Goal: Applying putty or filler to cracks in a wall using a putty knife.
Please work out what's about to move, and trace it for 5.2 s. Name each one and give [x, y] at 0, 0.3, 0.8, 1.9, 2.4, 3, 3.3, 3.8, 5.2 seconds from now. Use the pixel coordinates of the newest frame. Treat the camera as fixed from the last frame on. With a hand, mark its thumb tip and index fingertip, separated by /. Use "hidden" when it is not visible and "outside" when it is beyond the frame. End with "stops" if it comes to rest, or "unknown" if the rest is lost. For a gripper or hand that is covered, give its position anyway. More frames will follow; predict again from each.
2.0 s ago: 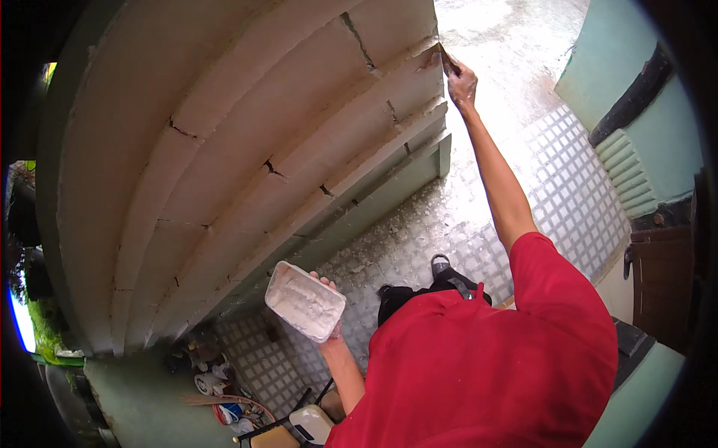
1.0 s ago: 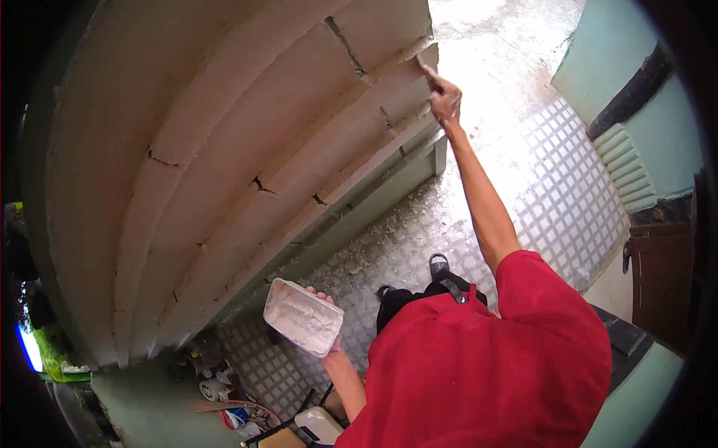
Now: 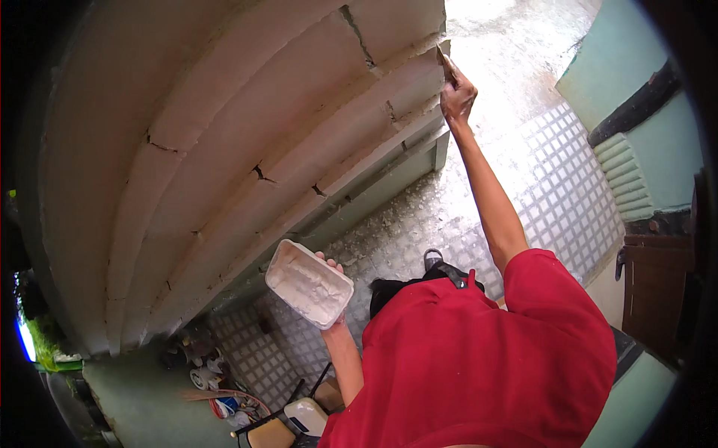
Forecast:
white plastic tub of putty: [310, 283] [312, 285] [307, 288] [289, 304] [298, 294] [336, 272] [366, 257] [384, 276] [352, 292]
red plastic putty knife: [445, 64] [402, 85] [423, 72] [434, 71] [446, 66] [441, 56] [424, 93] [466, 153] [409, 77]
left hand: [292, 287]/[301, 257] [294, 289]/[302, 259] [289, 290]/[300, 261] [273, 304]/[282, 279] [278, 295]/[293, 268] [315, 278]/[327, 246] [344, 263]/[359, 229] [363, 282]/[374, 248] [330, 300]/[340, 268]
right hand: [453, 78]/[447, 52] [420, 105]/[406, 80] [434, 93]/[423, 70] [442, 92]/[436, 67] [451, 83]/[447, 60] [447, 72]/[440, 56] [425, 98]/[419, 84] [480, 147]/[468, 143] [415, 95]/[410, 77]

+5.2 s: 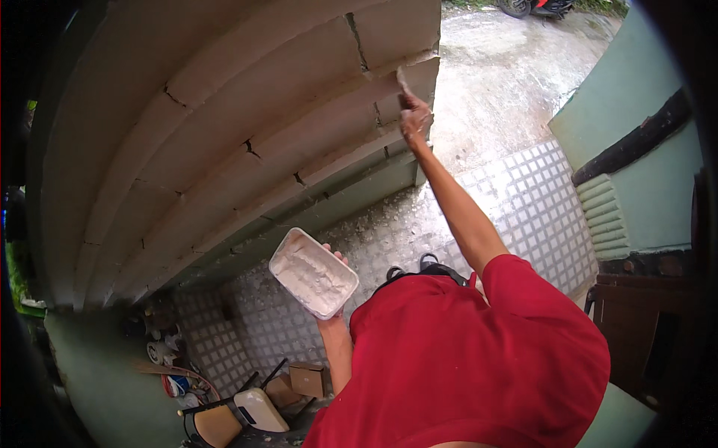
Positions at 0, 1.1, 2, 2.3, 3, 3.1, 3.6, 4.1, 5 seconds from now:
white plastic tub of putty: [314, 273] [329, 269] [366, 318] [355, 314] [345, 314] [343, 315] [337, 304] [335, 291] [351, 273]
red plastic putty knife: [404, 87] [444, 156] [415, 78] [408, 83] [423, 79] [433, 74] [420, 87] [386, 108] [421, 86]
left hand: [292, 277]/[307, 248] [305, 275]/[324, 243] [341, 330]/[347, 296] [330, 330]/[337, 293] unknown
right hand: [407, 104]/[405, 87] [462, 155]/[451, 142] [417, 99]/[412, 74] [416, 94]/[407, 73] [427, 95]/[421, 70] [434, 89]/[430, 69] [421, 100]/[419, 82] [395, 121]/[385, 98] [421, 98]/[418, 86]

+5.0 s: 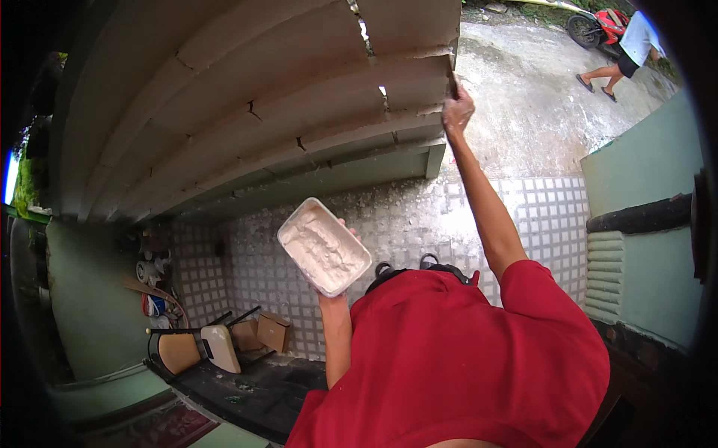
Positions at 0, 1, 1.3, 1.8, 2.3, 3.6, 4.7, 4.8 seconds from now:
white plastic tub of putty: [324, 246] [327, 244] [355, 209] [353, 169] [363, 160] [385, 116] [362, 132] [361, 134]
red plastic putty knife: [452, 80] [407, 124] [408, 152] [359, 160] [372, 161] outside outside hidden
left hand: [298, 251]/[320, 221] [298, 253]/[322, 221] [315, 213]/[341, 186] [314, 160]/[349, 139] [322, 147]/[363, 133] [343, 107]/[372, 93] [328, 127]/[350, 112] [327, 132]/[345, 116]
right hand: [449, 92]/[449, 79] [411, 121]/[408, 124] [420, 147]/[416, 148] [361, 153]/[364, 153] [368, 156]/[380, 151] outside unknown

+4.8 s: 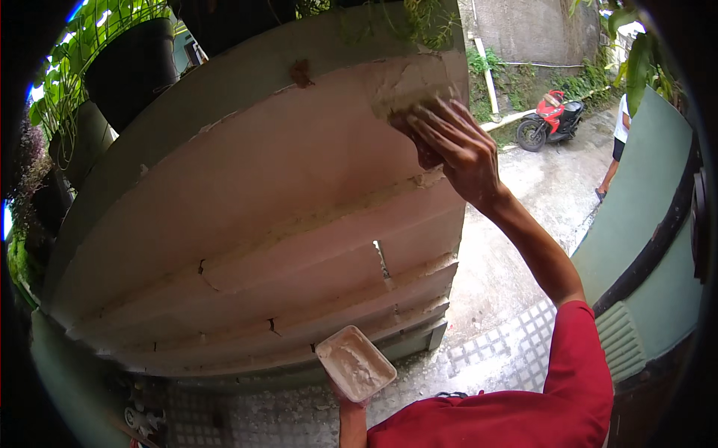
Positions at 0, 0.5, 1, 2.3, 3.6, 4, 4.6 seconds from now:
white plastic tub of putty: [356, 364] [355, 365] [356, 365] [358, 365] [357, 367] [344, 396] [324, 401]
red plastic putty knife: [424, 130] [417, 142] [410, 126] [433, 139] [401, 147] [453, 157] [341, 161]
left hand: [327, 366]/[340, 348] [327, 371]/[341, 355] [327, 367]/[342, 350] [330, 368]/[345, 350] [327, 371]/[342, 354] [315, 399]/[334, 381] [298, 401]/[315, 383]
right hand: [435, 136]/[412, 119] [428, 158]/[403, 138] [414, 142]/[392, 121] [437, 147]/[430, 143] [403, 146]/[405, 135] [460, 159]/[453, 167] [351, 189]/[340, 167]

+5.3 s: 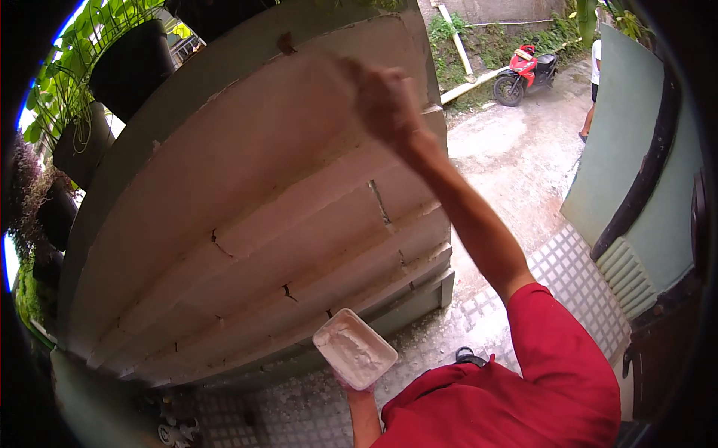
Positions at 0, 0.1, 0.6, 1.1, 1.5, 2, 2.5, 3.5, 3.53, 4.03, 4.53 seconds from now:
white plastic tub of putty: [355, 349] [357, 349] [360, 342] [359, 332] [359, 326] [353, 335] [351, 335] [357, 330] [356, 332] [352, 339] hidden
red plastic putty knife: [346, 69] [404, 38] [429, 61] [431, 45] [379, 56] [332, 64] [345, 75] [356, 90] [360, 101] [423, 58] [382, 56]
left hand: [331, 353]/[350, 329] [331, 352]/[347, 331] [335, 350]/[353, 327] [334, 335]/[350, 314] [333, 333]/[346, 312] [330, 342]/[341, 320] [327, 348]/[336, 334] [328, 342]/[338, 320] [329, 342]/[340, 319] [329, 344]/[344, 323] unknown
right hand: [362, 84]/[347, 72] [409, 42]/[397, 33] [436, 66]/[422, 51] [438, 51]/[426, 42] [391, 72]/[375, 60] [346, 70]/[319, 60] [354, 96]/[335, 79] [362, 100]/[344, 88] [365, 109]/[346, 98] [421, 59]/[419, 59] [375, 70]/[370, 67]

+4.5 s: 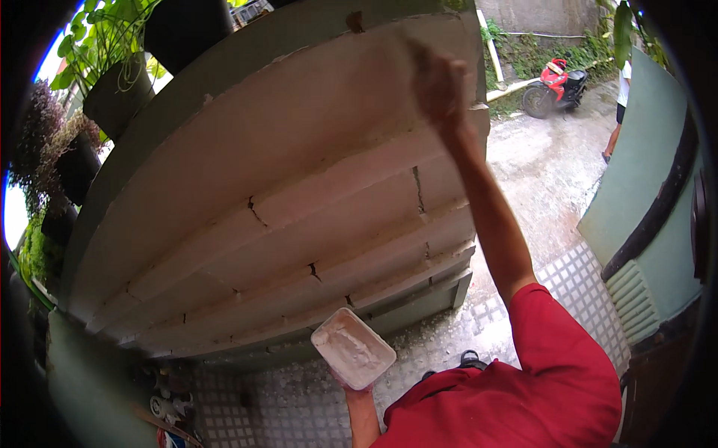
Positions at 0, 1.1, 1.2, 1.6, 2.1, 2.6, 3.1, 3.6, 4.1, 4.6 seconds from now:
white plastic tub of putty: hidden [353, 344] [353, 343] [355, 343] [356, 338] [359, 343] [355, 351] [351, 358] stops
red plastic putty knife: [412, 49] [427, 116] [429, 111] [380, 103] [399, 124] [385, 136] [372, 85] [426, 41] [363, 68] [335, 69]
right hand: [403, 64]/[397, 60] [447, 97]/[438, 97] [448, 95]/[439, 95] [385, 115]/[371, 101] [403, 136]/[387, 126] [391, 140]/[376, 132] [379, 103]/[371, 92] [430, 39]/[418, 41] [371, 76]/[364, 70] [348, 90]/[341, 85]

